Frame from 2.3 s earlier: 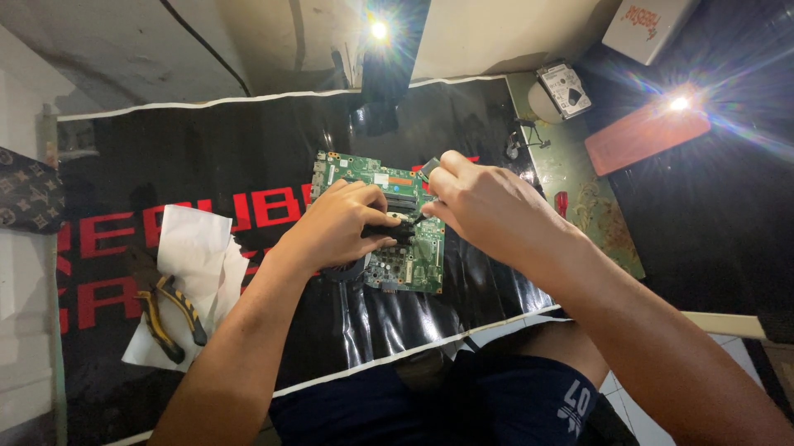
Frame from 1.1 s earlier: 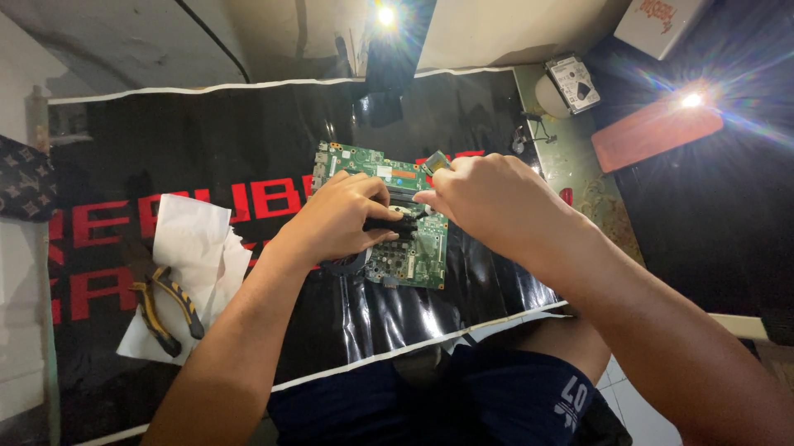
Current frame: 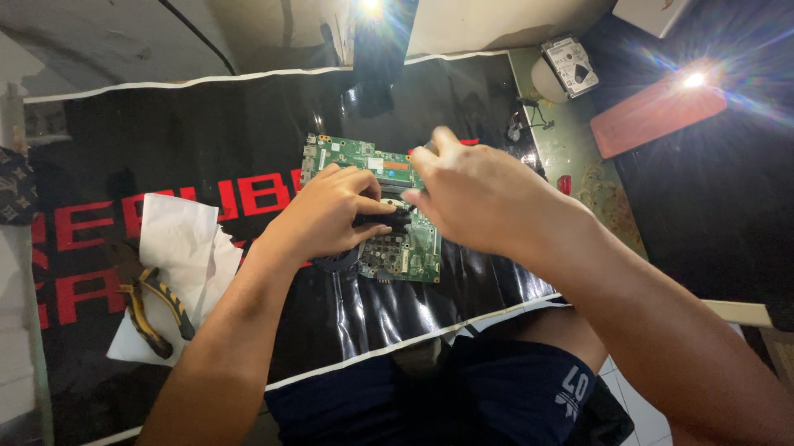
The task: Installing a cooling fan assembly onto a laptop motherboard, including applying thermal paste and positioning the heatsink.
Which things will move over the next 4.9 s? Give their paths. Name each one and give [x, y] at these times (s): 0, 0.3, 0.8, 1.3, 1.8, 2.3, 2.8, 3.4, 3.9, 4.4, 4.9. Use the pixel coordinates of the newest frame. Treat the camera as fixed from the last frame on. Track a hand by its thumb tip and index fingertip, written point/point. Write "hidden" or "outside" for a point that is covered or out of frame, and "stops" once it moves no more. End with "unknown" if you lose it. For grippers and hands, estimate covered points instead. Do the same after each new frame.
white and black screwdriver: hidden hidden [421, 199] [421, 198] [420, 197] [417, 198] [420, 196] [415, 192] [417, 192] [413, 197] [390, 213]
left hand: [383, 230]/[389, 214] [383, 230]/[389, 214] [382, 229]/[390, 213] [384, 229]/[389, 213] [383, 229]/[389, 213] [384, 230]/[388, 213] [381, 230]/[390, 212] [321, 167]/[310, 161] [322, 170]/[298, 163] stops
right hand: [421, 193]/[437, 182] [408, 191]/[430, 168] [440, 187]/[450, 186] [435, 178]/[441, 185] [437, 176]/[442, 186] [445, 182]/[438, 186] [427, 193]/[426, 164] [444, 194]/[437, 189] [430, 197]/[439, 196] [435, 200]/[435, 198] [410, 211]/[404, 207]

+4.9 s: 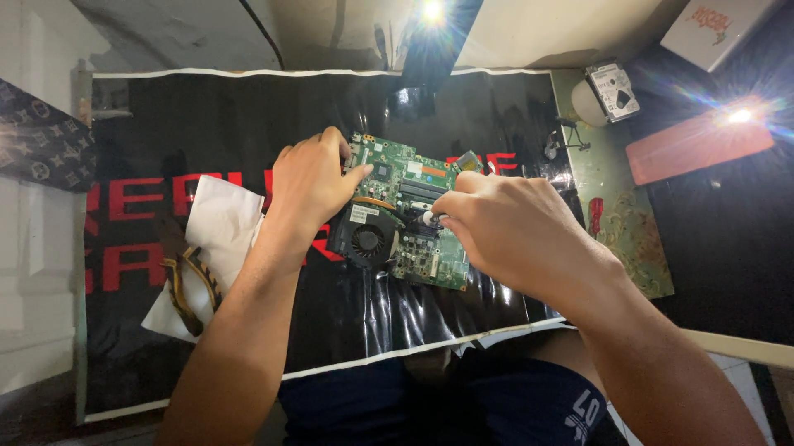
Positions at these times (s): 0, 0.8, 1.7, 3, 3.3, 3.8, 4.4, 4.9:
white and black screwdriver: [432, 218] [430, 220] [419, 187] [433, 201] [427, 197] [430, 212] [417, 220] hidden
left hand: [362, 169]/[340, 158] [363, 170]/[341, 159] [402, 229]/[403, 206] [409, 231]/[408, 217] [403, 229]/[407, 222] [387, 229]/[388, 206] stops
right hand: [452, 218]/[446, 213] [454, 223]/[443, 218] [411, 208]/[420, 155] [414, 214]/[436, 181] [417, 214]/[424, 183] [444, 220]/[429, 195] [421, 210]/[447, 207] [419, 219]/[421, 194]

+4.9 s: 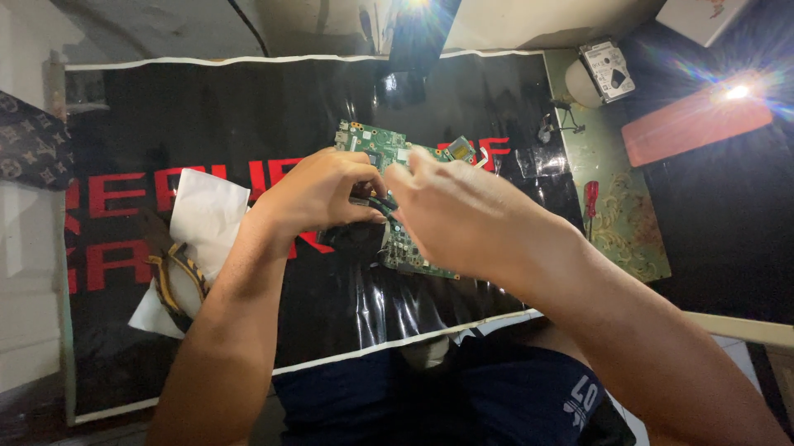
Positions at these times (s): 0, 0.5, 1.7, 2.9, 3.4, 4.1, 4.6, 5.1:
green laptop motherboard with cooling fan: [396, 202] [395, 204] [390, 206] [407, 203] [411, 202] [411, 205] stops
white and black screwdriver: hidden hidden hidden [431, 212] [432, 224] [426, 224] [452, 206] [444, 203]
left hand: [375, 223]/[378, 197] [379, 224]/[375, 197] [357, 207]/[313, 184] [373, 248]/[345, 213] [370, 247]/[344, 210] [370, 251]/[344, 212] stops
right hand: [408, 210]/[409, 184] [426, 208]/[403, 193] [446, 206]/[413, 187] [440, 222]/[429, 186] [428, 231]/[427, 207] [419, 225]/[416, 195] [433, 219]/[447, 183] [437, 224]/[437, 181]

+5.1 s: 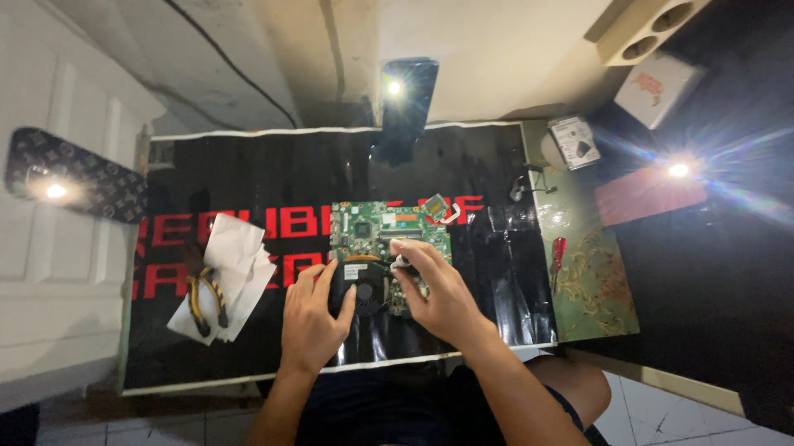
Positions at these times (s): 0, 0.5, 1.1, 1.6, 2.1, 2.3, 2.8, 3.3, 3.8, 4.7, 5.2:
white and black screwdriver: [401, 261] [394, 267] [401, 270] [395, 274] [393, 272] [392, 271] [390, 270] hidden hidden [429, 240] [432, 241]
right hand: [397, 276]/[393, 245] [393, 279]/[379, 242] [393, 285]/[394, 254] [385, 275]/[387, 253] [397, 282]/[384, 259] [396, 287]/[380, 264] [395, 274]/[383, 247] [390, 274]/[378, 250] [396, 280]/[386, 260] [419, 252]/[444, 209] [420, 254]/[446, 211]

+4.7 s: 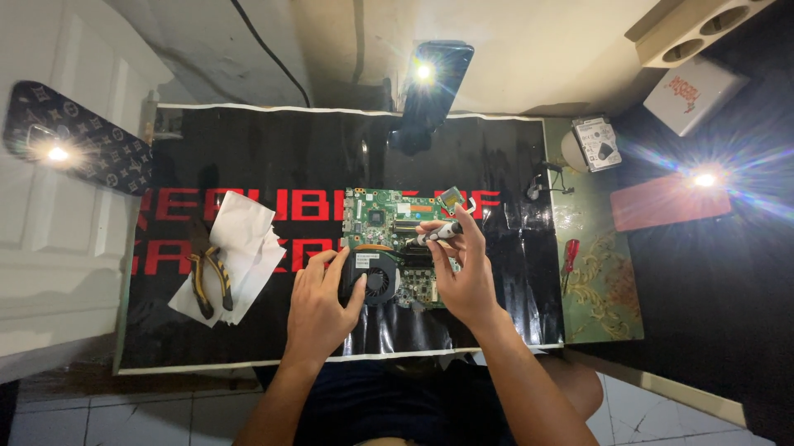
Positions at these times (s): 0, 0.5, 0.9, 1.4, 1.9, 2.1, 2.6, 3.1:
white and black screwdriver: [443, 232] [446, 233] [424, 240] [414, 240] stops
right hand: [431, 244]/[462, 202] [432, 245]/[464, 204] [412, 247]/[419, 218] [404, 242]/[403, 217] [410, 245]/[406, 211] [397, 244]/[402, 230] [412, 242]/[409, 211] [403, 243]/[404, 217]

